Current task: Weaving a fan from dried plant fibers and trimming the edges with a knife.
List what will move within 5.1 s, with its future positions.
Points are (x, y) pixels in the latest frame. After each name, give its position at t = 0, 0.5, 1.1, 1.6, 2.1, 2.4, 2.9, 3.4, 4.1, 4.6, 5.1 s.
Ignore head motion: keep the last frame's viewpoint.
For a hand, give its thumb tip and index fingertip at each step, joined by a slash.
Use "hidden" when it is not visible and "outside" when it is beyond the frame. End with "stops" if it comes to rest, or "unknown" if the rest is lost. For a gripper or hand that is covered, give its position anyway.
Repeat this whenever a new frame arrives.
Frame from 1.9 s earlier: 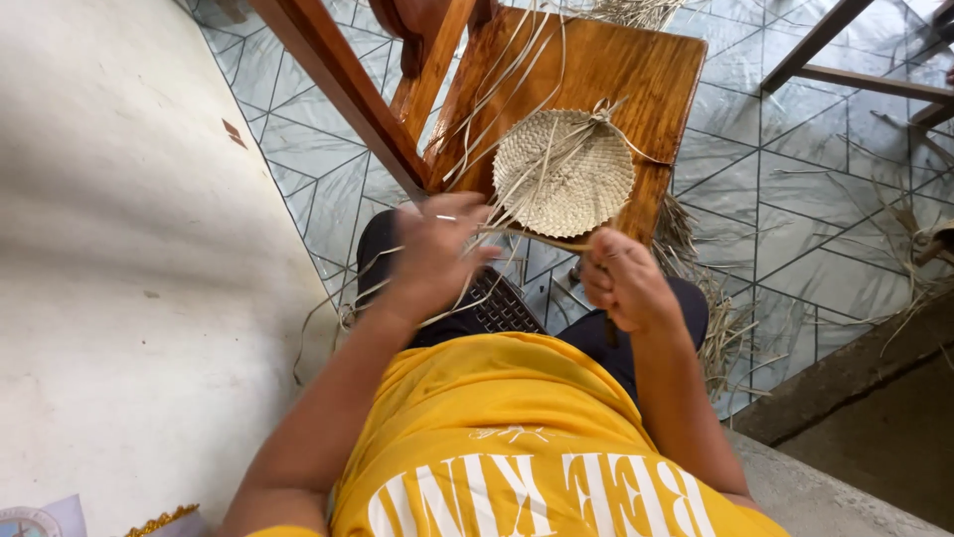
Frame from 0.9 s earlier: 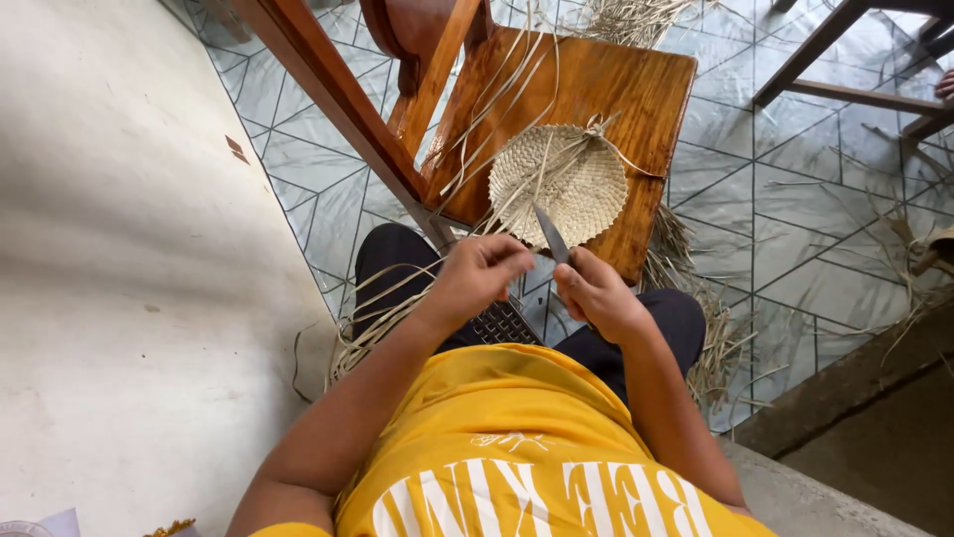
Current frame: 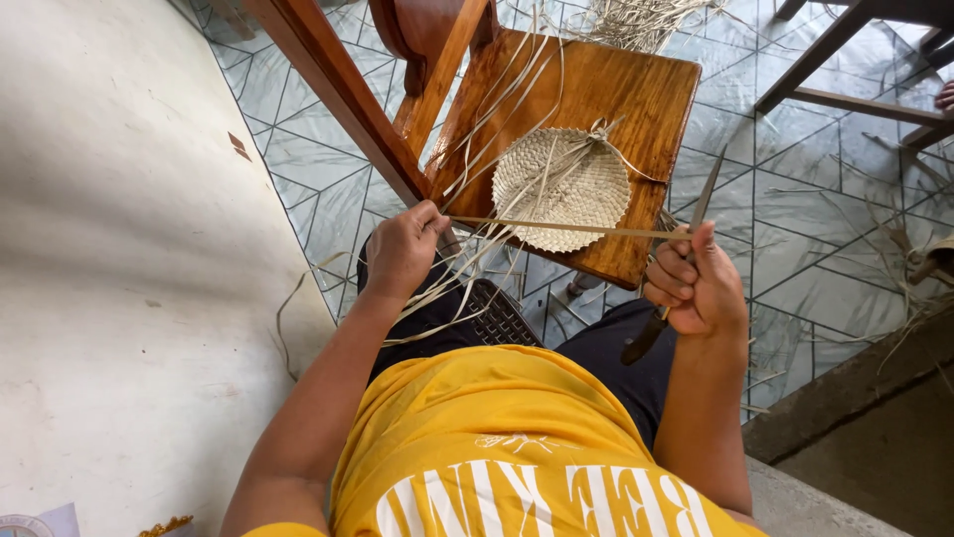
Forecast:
black-handled knife: (683, 257) (577, 292) (558, 258) (555, 277) (549, 268) (620, 275) (595, 264) (591, 249) (616, 283) (746, 274) (552, 260)
dried palm fiber strip: (566, 227) (501, 229) (623, 214) (588, 239) (540, 277) (540, 255) (475, 206) (593, 243) (552, 250) (440, 186) (545, 272)
left hand: (443, 211)/(435, 238) (451, 235)/(454, 231) (542, 294)/(531, 281) (540, 282)/(524, 297) (520, 286)/(529, 292) (445, 272)/(459, 270) (461, 233)/(464, 248) (533, 278)/(538, 288) (470, 257)/(463, 263) (383, 211)/(382, 218) (525, 284)/(524, 292)
right hand: (720, 221)/(690, 250) (558, 292)/(569, 308) (556, 259)/(552, 278) (564, 269)/(546, 287) (554, 262)/(555, 293) (636, 229)/(626, 266) (590, 267)/(592, 280) (595, 238)/(583, 264) (628, 229)/(619, 265) (798, 213)/(769, 247) (560, 252)/(554, 282)

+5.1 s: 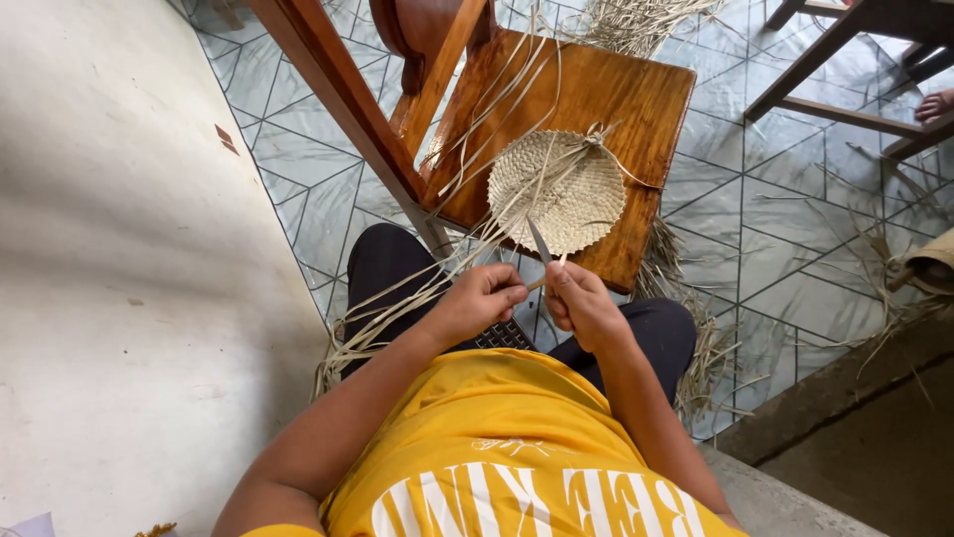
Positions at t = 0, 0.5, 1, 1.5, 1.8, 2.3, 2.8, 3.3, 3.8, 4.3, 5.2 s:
black-handled knife: (550, 268) (678, 266) (584, 283) (683, 141) (593, 97) (587, 164) (538, 239) (481, 235) (564, 231) (528, 263) (529, 299)
dried palm fiber strip: (543, 280) (554, 261) (544, 293) (542, 205) (511, 173) (493, 157) (489, 155) (509, 176) (498, 219) (555, 217) (490, 264)
left hand: (523, 292)/(521, 300) (422, 280)/(419, 286) (530, 305)/(533, 310) (424, 278)/(425, 290) (438, 247)/(441, 257) (437, 234)/(441, 245) (437, 236)/(444, 239) (463, 245)/(466, 249) (440, 253)/(439, 264) (467, 228)/(470, 217) (469, 270)/(463, 280)
right hand: (558, 260)/(551, 290) (712, 226)/(681, 255) (567, 276)/(554, 287) (680, 112)/(675, 127) (572, 87)/(581, 119) (581, 147)/(573, 169) (513, 242)/(524, 247) (475, 229)/(482, 248) (550, 185)/(557, 204) (521, 243)/(521, 251) (519, 250)/(517, 268)

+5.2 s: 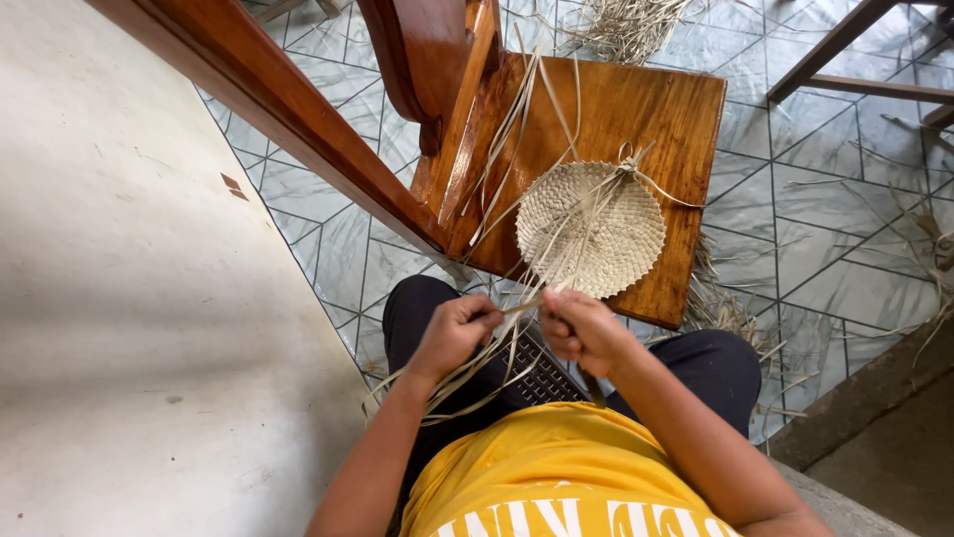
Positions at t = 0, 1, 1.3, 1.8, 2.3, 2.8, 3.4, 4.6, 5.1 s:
black-handled knife: (569, 340) (610, 303) (670, 256) (535, 301) (572, 310) (678, 157) (581, 118) (470, 275) (460, 276)
dried palm fiber strip: (522, 307) (532, 282) (552, 245) (634, 246) (602, 265) (566, 234) (501, 172) (489, 184) (499, 204)
left hand: (501, 319)/(496, 332) (454, 310)/(453, 315) (395, 293)/(392, 300) (509, 301)/(515, 322) (521, 291)/(512, 325) (464, 346)/(479, 336) (437, 292)/(444, 299) (443, 294)/(450, 296) (437, 305)/(443, 306)
right hand: (551, 287)/(552, 306) (606, 249)/(600, 273) (690, 205)/(669, 232) (534, 305)/(530, 312) (558, 308)/(544, 319) (667, 116)/(658, 133) (554, 110)/(576, 126) (450, 284)/(477, 296) (447, 267)/(465, 293)

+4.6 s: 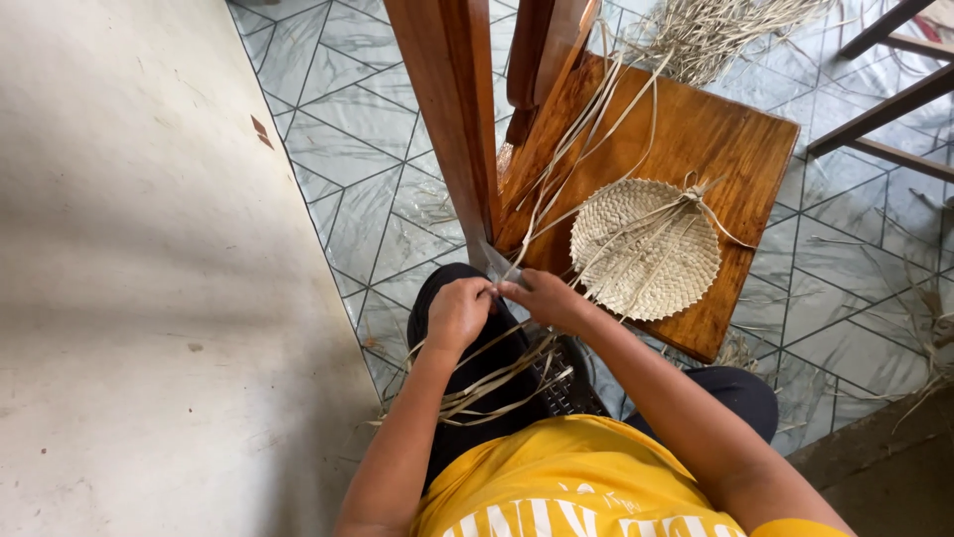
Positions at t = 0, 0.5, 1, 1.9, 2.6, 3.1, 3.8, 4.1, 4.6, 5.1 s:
black-handled knife: (519, 280) (513, 280) (520, 327) (687, 307) (667, 338) (661, 353) (702, 356) (669, 345) (662, 366) outside
dried palm fiber strip: (559, 194) (569, 216) (548, 240) (608, 278) (638, 334) (649, 359) (566, 226) (734, 347) (655, 369) (556, 294)
left hand: (489, 295)/(494, 298) (487, 305)/(489, 307) (420, 276)/(428, 283) (532, 316)/(530, 299) (633, 353)/(627, 363) (643, 377)/(647, 390) (540, 291)/(558, 293) (636, 355)/(644, 354) (659, 382)/(650, 397) (474, 270)/(471, 280)
right hand: (500, 286)/(520, 302) (503, 269)/(514, 298) (498, 293)/(510, 325) (703, 248)/(688, 268) (657, 343)/(655, 354) (671, 349)/(659, 376) (694, 359)/(686, 376) (675, 342)/(656, 365) (674, 351)/(656, 385) outside

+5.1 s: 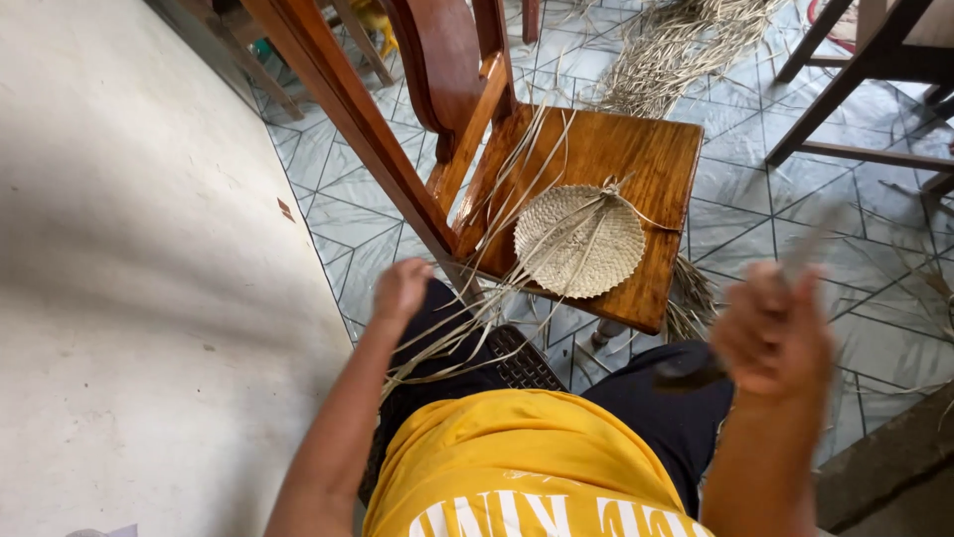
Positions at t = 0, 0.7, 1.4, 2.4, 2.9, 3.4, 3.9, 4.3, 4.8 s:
black-handled knife: (753, 313) (579, 305) (581, 306) (759, 305) (573, 299) (629, 322) (605, 321) (566, 307) (693, 298)
dried palm fiber strip: (499, 283) (557, 295) (553, 309) (639, 269) (608, 277) (546, 279) (549, 247) (596, 288) (557, 272)
left hand: (426, 267)/(427, 278) (547, 305)/(546, 317) (544, 311)/(536, 308) (508, 314)/(508, 330) (556, 300)/(559, 315) (464, 275)/(468, 286) (495, 260)/(499, 269) (540, 302)/(538, 316) (412, 276)/(411, 283)
right hand: (816, 277)/(786, 314) (577, 288)/(579, 312) (554, 322)/(556, 306) (760, 250)/(758, 261) (569, 294)/(573, 314) (639, 266)/(631, 300) (606, 282)/(601, 300) (570, 285)/(565, 314) (724, 252)/(699, 282)

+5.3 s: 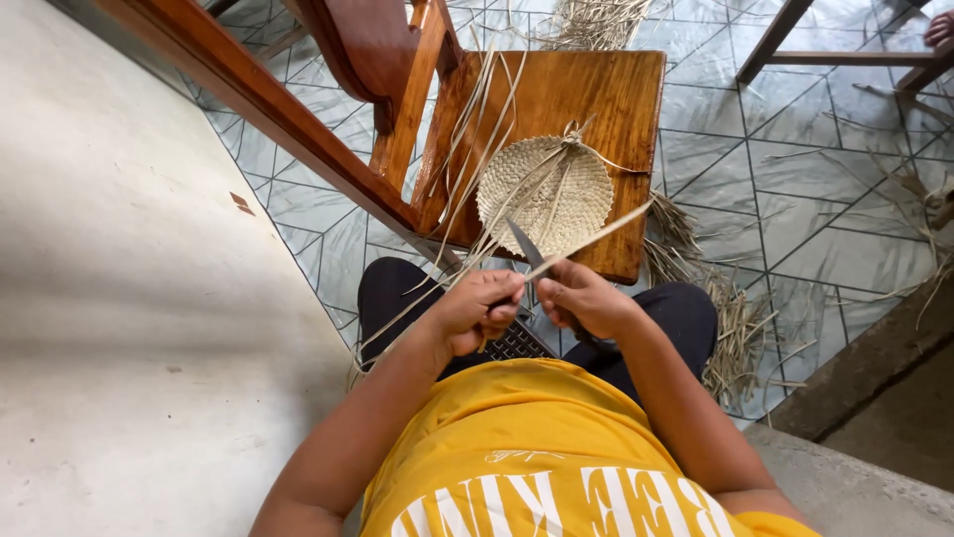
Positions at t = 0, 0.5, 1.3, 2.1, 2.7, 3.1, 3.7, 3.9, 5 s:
black-handled knife: (549, 277) (631, 273) (599, 282) (549, 266) (731, 222) (592, 294) (691, 81) (625, 109) (563, 289)
dried palm fiber strip: (584, 242) (535, 253) (540, 266) (545, 244) (426, 270) (609, 219) (482, 182) (510, 133) (455, 195)
left hand: (520, 273)/(516, 293) (448, 275)/(456, 277) (503, 281)/(498, 290) (528, 270)/(526, 285) (374, 266)/(370, 275) (542, 305)/(536, 301) (426, 272)/(434, 282) (440, 256)/(447, 264) (391, 313)/(397, 324)
right hand: (541, 282)/(540, 283) (630, 214)/(625, 246) (592, 234)/(591, 263) (547, 258)/(550, 281) (772, 179)/(737, 216) (580, 259)/(578, 259) (671, 28)/(682, 25) (576, 116)/(604, 121) (543, 264)/(540, 279)

